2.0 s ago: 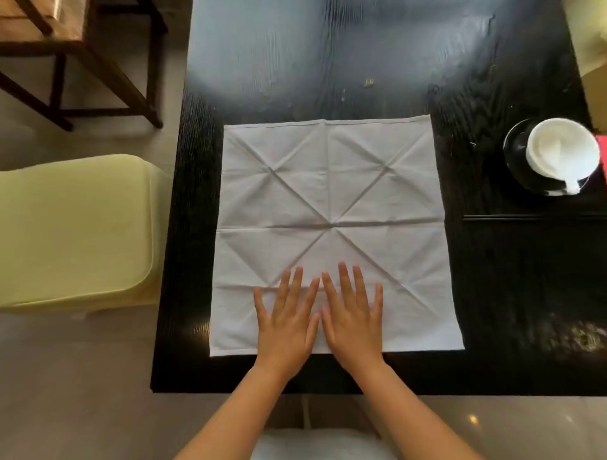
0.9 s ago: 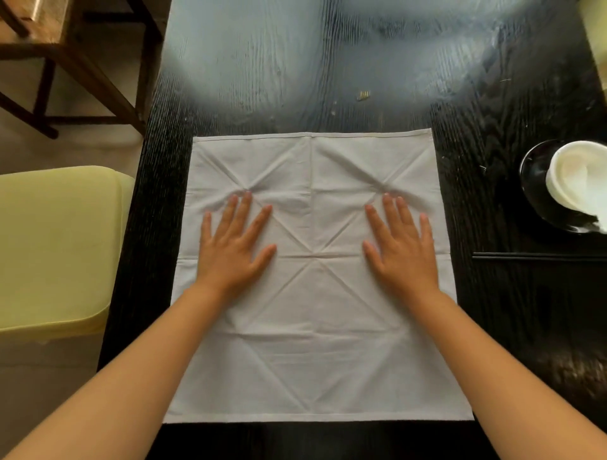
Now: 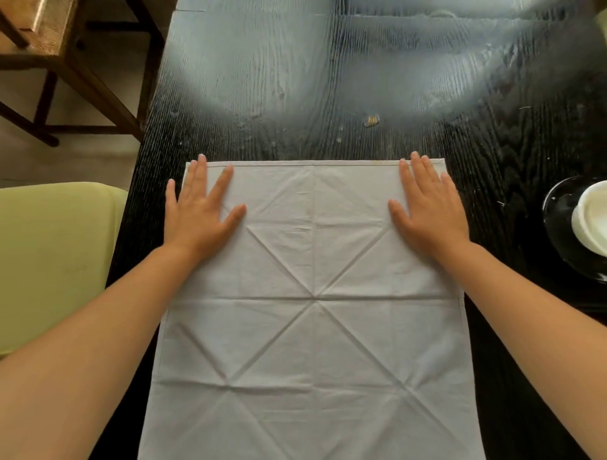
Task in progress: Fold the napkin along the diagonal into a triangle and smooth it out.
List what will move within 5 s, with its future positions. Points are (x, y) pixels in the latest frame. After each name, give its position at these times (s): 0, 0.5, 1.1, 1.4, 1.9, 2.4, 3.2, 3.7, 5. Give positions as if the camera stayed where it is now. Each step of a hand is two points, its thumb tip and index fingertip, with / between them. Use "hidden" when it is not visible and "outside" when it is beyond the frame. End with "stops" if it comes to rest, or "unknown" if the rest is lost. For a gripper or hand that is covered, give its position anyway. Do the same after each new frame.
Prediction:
white cloth napkin: (315, 299) (315, 299) (315, 299) (313, 301) (289, 290) (273, 259) (281, 264) (296, 351) (305, 387)
left hand: (242, 205)/(227, 165) (359, 329)/(350, 277) outside/(417, 405) (409, 459)/(406, 422) (269, 329)/(272, 326) (179, 223)/(185, 221) (183, 214)/(185, 208) (239, 267)/(242, 260) (348, 332)/(344, 280)
right hand: (392, 200)/(405, 161) (406, 398)/(393, 334) outside/(444, 434) (456, 419)/(440, 407) (345, 263)/(338, 256) (247, 165)/(244, 167) (326, 187)/(326, 188) (385, 303)/(386, 312) (395, 407)/(422, 359)

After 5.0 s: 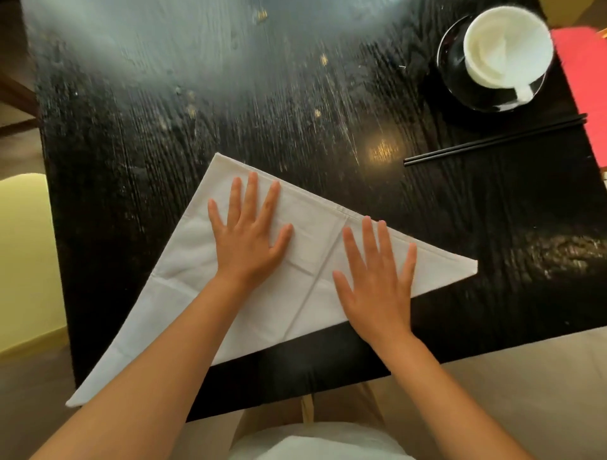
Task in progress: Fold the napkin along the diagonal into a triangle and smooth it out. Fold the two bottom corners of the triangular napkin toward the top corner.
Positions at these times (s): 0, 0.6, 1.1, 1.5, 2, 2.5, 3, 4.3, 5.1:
white cloth napkin: (280, 275) (280, 275) (280, 275) (280, 275) (280, 275) (280, 275) (243, 271) (230, 267) (233, 272)
left hand: (287, 223)/(274, 181) (311, 279)/(301, 242) (183, 333)/(149, 303) (154, 375)/(129, 344) (203, 322)/(167, 289) (298, 296)/(282, 256) (295, 300)/(278, 259) (295, 311)/(273, 273) (308, 356)/(294, 310)
right hand: (338, 270)/(354, 226) (326, 270)/(329, 229) (265, 283)/(268, 235) (198, 316)/(188, 273) (261, 330)/(238, 286) (425, 298)/(400, 278) (404, 214)/(395, 195) (245, 227)/(231, 191) (299, 261)/(284, 221)

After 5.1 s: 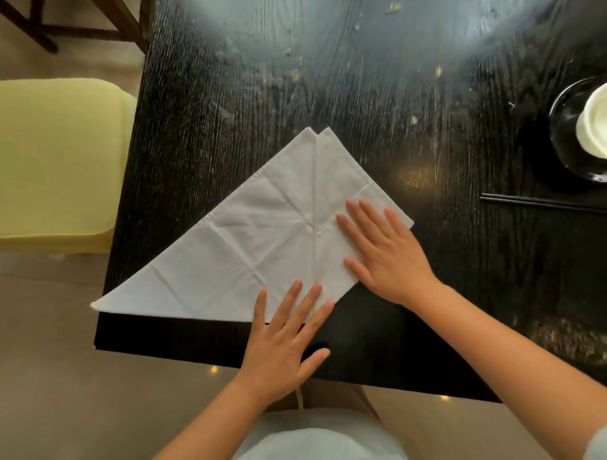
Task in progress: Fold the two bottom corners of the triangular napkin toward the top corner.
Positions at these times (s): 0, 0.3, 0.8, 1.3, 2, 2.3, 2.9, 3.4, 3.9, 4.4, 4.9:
white cloth napkin: (283, 242) (283, 242) (283, 242) (295, 224) (275, 230) (291, 229) (301, 230) stops
left hand: (326, 344)/(324, 297) (311, 359)/(313, 310) (186, 312)/(149, 295) (110, 311)/(113, 309) (105, 276)/(102, 271) (156, 234)/(179, 214) (240, 226)/(234, 193) (286, 203)/(276, 165) (317, 336)/(311, 284) (280, 189)/(255, 154) (241, 206)/(216, 174)
right hand: (346, 253)/(345, 210) (360, 228)/(363, 185) (268, 260)/(264, 216) (236, 290)/(227, 250) (177, 282)/(176, 248) (195, 229)/(193, 219) (306, 148)/(305, 153) (292, 157)/(283, 123) (292, 157)/(284, 122) (293, 157)/(284, 121) (300, 149)/(303, 103)

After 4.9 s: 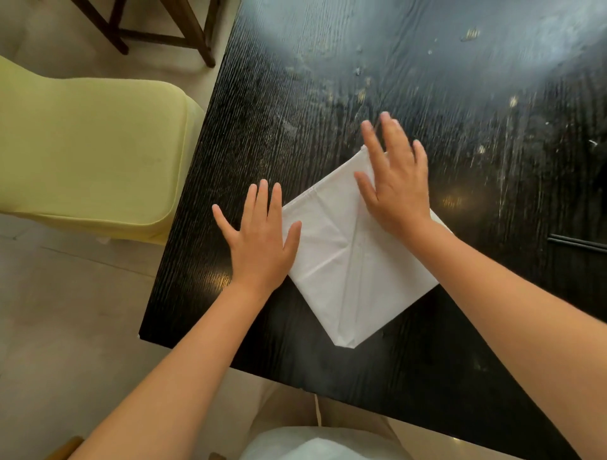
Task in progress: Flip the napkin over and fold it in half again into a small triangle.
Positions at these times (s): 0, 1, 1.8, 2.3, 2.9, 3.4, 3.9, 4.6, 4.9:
white cloth napkin: (356, 247) (377, 181) (382, 212) (377, 225) (377, 225) (373, 261) (370, 279) (378, 228) (376, 230)
left hand: (295, 218)/(273, 185) (326, 132)/(322, 132) (361, 260)/(362, 213) (372, 283)/(373, 233) (347, 342)/(351, 293) (333, 302)/(343, 291) (320, 314)/(324, 310) (327, 216)/(329, 205) (331, 214)/(329, 206)
right hand: (359, 169)/(370, 123) (435, 137)/(438, 137) (402, 263)/(408, 215) (390, 274)/(399, 230) (397, 339)/(394, 300) (402, 317)/(400, 303) (422, 324)/(417, 317) (438, 232)/(439, 232) (433, 222)/(431, 229)

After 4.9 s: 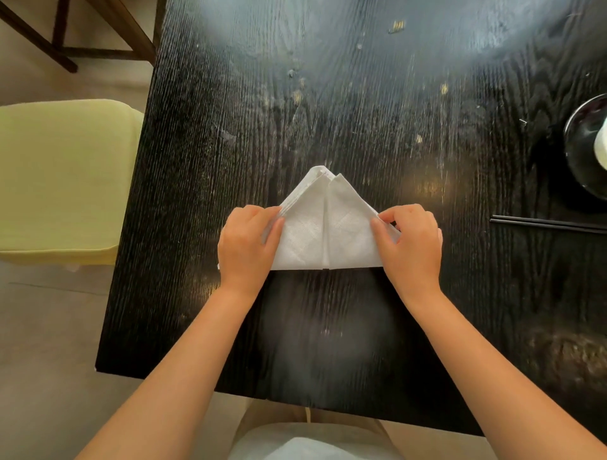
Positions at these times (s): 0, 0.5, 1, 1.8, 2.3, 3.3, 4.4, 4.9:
white cloth napkin: (325, 230) (323, 229) (321, 229) (321, 229) (322, 232) (282, 243) (274, 248) (278, 239)
left hand: (277, 219)/(275, 211) (273, 216)/(268, 191) (316, 223)/(312, 184) (339, 271)/(329, 221) (353, 262)/(334, 216) (228, 259)/(245, 248) (274, 230)/(231, 209) (282, 213)/(256, 176)
right hand: (377, 216)/(378, 223) (371, 212)/(378, 198) (328, 226)/(328, 187) (396, 254)/(422, 234) (406, 252)/(407, 251) (299, 188)/(268, 200) (315, 230)/(321, 227) (300, 262)/(309, 225)

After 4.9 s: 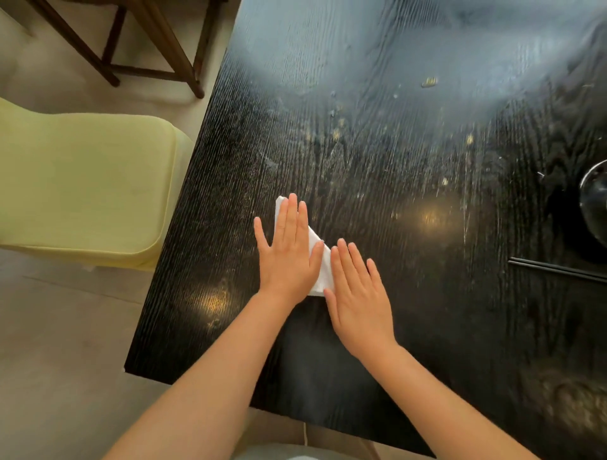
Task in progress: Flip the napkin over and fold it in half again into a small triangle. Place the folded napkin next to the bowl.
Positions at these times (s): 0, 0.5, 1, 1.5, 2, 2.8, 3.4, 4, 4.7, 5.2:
white cloth napkin: (316, 263) (308, 281) (308, 281) (302, 296) (313, 305) (330, 265) (452, 302) outside outside outside
left hand: (316, 238)/(294, 201) (321, 253)/(305, 223) (304, 276)/(318, 243) (286, 297)/(266, 280) (292, 292)/(286, 274) (289, 292)/(296, 273) (338, 276)/(340, 266) outside outside outside
right hand: (330, 285)/(339, 251) (320, 352)/(323, 316) (322, 365)/(315, 323) (320, 270)/(298, 247) (331, 246)/(325, 245) (383, 254)/(378, 249) (517, 297)/(521, 298) outside outside outside

